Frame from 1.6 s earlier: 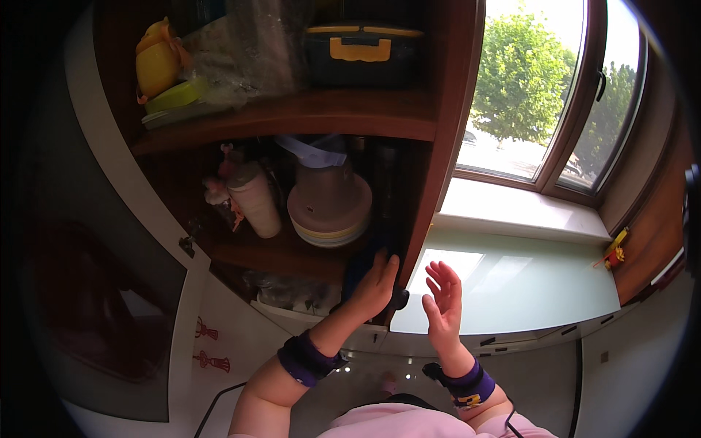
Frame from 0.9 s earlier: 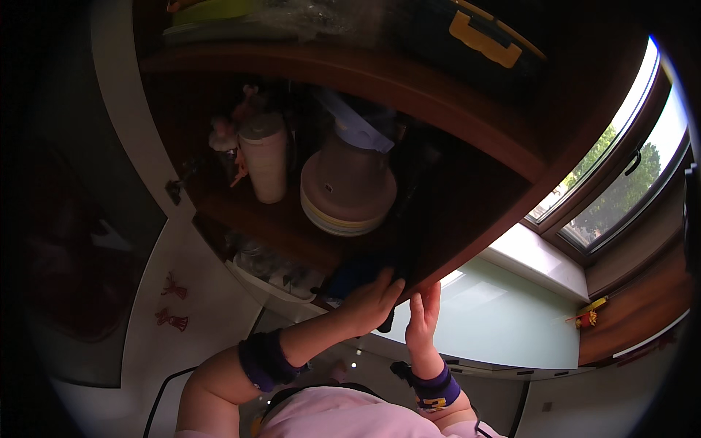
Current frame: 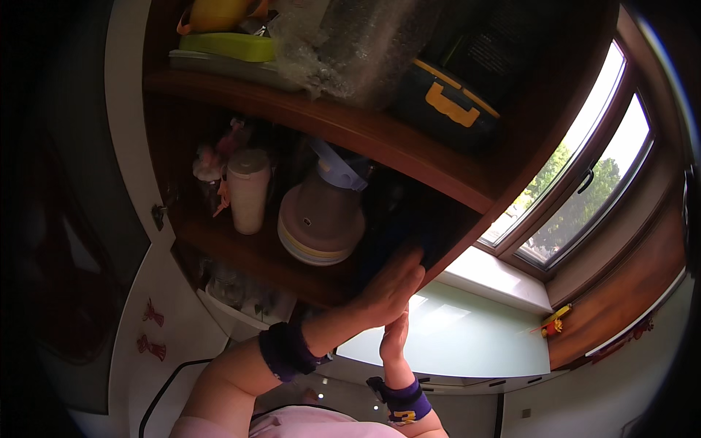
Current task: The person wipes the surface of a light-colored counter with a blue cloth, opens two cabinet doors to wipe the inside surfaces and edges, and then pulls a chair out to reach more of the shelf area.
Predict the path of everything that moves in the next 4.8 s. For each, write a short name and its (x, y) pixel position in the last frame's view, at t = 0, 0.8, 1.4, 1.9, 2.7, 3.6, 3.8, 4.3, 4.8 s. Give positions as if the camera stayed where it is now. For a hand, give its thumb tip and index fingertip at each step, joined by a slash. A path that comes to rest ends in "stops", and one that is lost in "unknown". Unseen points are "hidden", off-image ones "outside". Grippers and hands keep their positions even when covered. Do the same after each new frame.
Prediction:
blue and gray cloth: (400, 241) (390, 298) (370, 276) (383, 244) (378, 276) (376, 277) (394, 228) (396, 330) (431, 294)
left hand: (413, 274)/(416, 258) (405, 335)/(398, 289) (380, 292)/(384, 284) (393, 259)/(394, 250) (383, 299)/(387, 282) (383, 302)/(387, 282) (400, 266)/(414, 243) (382, 356)/(388, 321) (393, 323)/(402, 299)
right hand: (408, 313)/(398, 289) (385, 309)/(389, 287) (387, 307)/(390, 287) (385, 306)/(389, 286) (384, 306)/(393, 285) (397, 312)/(383, 291) (409, 321)/(398, 300) (401, 359)/(423, 318) (450, 292)/(461, 278)

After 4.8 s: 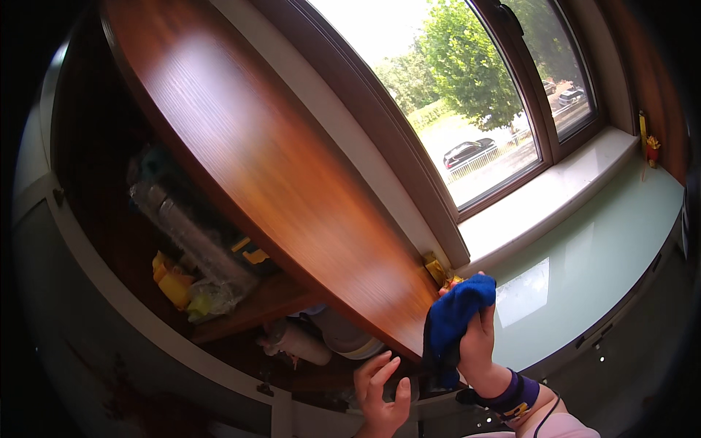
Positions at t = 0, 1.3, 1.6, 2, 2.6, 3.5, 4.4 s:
blue and gray cloth: (453, 320) (395, 332) (439, 315) (464, 389) (333, 313) (327, 271) (440, 372)
left hand: (408, 379)/(395, 360) (388, 380)/(389, 356) (401, 380)/(395, 354) (405, 385)/(402, 374) (324, 344)/(318, 320) (326, 310)/(301, 281) (427, 395)/(423, 374)
right hand: (472, 302)/(478, 276) (389, 373)/(367, 318) (439, 323)/(435, 307) (463, 371)/(457, 367) (404, 385)/(376, 355) (399, 374)/(386, 362) (434, 389)/(430, 378)

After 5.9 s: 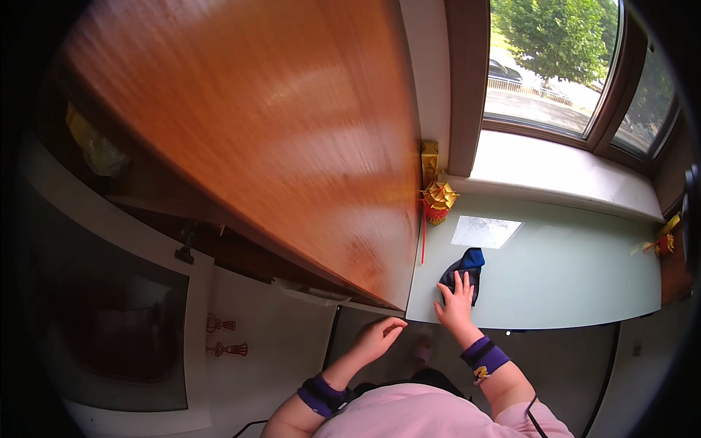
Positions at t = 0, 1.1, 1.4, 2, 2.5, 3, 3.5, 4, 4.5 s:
blue and gray cloth: (463, 273) (463, 288) stops
left hand: (400, 330)/(404, 326) (379, 399)/(382, 395) (378, 424)/(381, 421) outside outside outside outside outside outside
right hand: (437, 305)/(440, 286) (398, 397)/(410, 390) (385, 430)/(395, 425) outside outside outside outside outside outside

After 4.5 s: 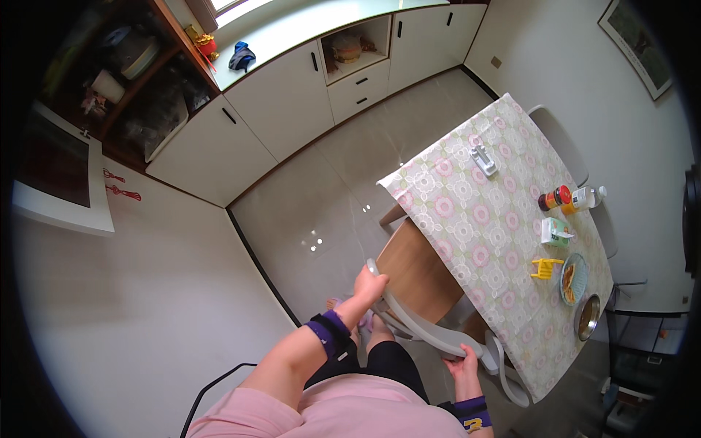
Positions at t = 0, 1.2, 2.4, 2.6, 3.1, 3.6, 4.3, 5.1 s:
blue and gray cloth: (242, 57) (242, 57) (242, 57) (242, 57) (242, 57) (242, 57) (242, 57) (181, 44)
wooden chair with gray backrest: (418, 290) (324, 250) (276, 239) (278, 244) (267, 236) stops
left hand: (384, 277)/(373, 267) (255, 276)/(255, 274) (212, 268)/(209, 267) (209, 273)/(203, 273) (242, 247)/(221, 251) (220, 199)/(208, 199) (192, 116)/(178, 114) (172, 85)/(155, 87)
right hand: (462, 345)/(458, 341) (367, 271)/(370, 273) (293, 266)/(300, 276) (309, 253)/(314, 260) (305, 172)/(304, 176) (249, 162)/(249, 166) (239, 79)/(235, 71) (198, 54)/(185, 48)

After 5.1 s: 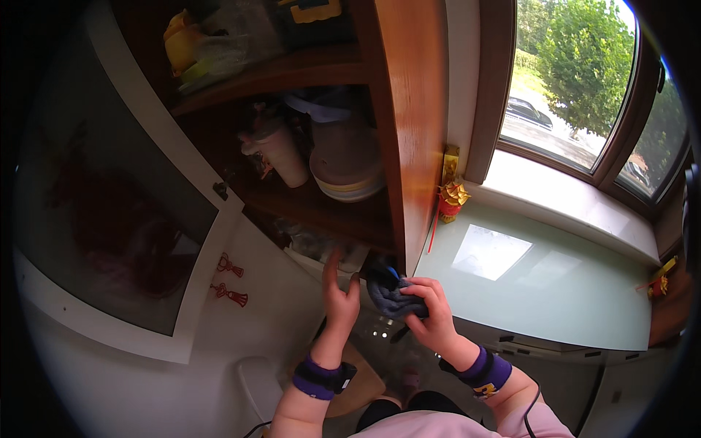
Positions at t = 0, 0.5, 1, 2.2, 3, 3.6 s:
blue and gray cloth: (392, 293) (349, 210) (373, 203) (383, 215) (382, 215) (386, 234)
left hand: (354, 276)/(335, 253) (345, 311)/(333, 290) (331, 330)/(322, 309) (330, 246)/(319, 212) (322, 244)/(319, 214) (322, 253)/(324, 224)
right hand: (403, 307)/(396, 288) (364, 238)/(358, 213) (383, 232)/(382, 208) (391, 244)/(386, 219) (393, 242)/(388, 217) (393, 259)/(392, 237)

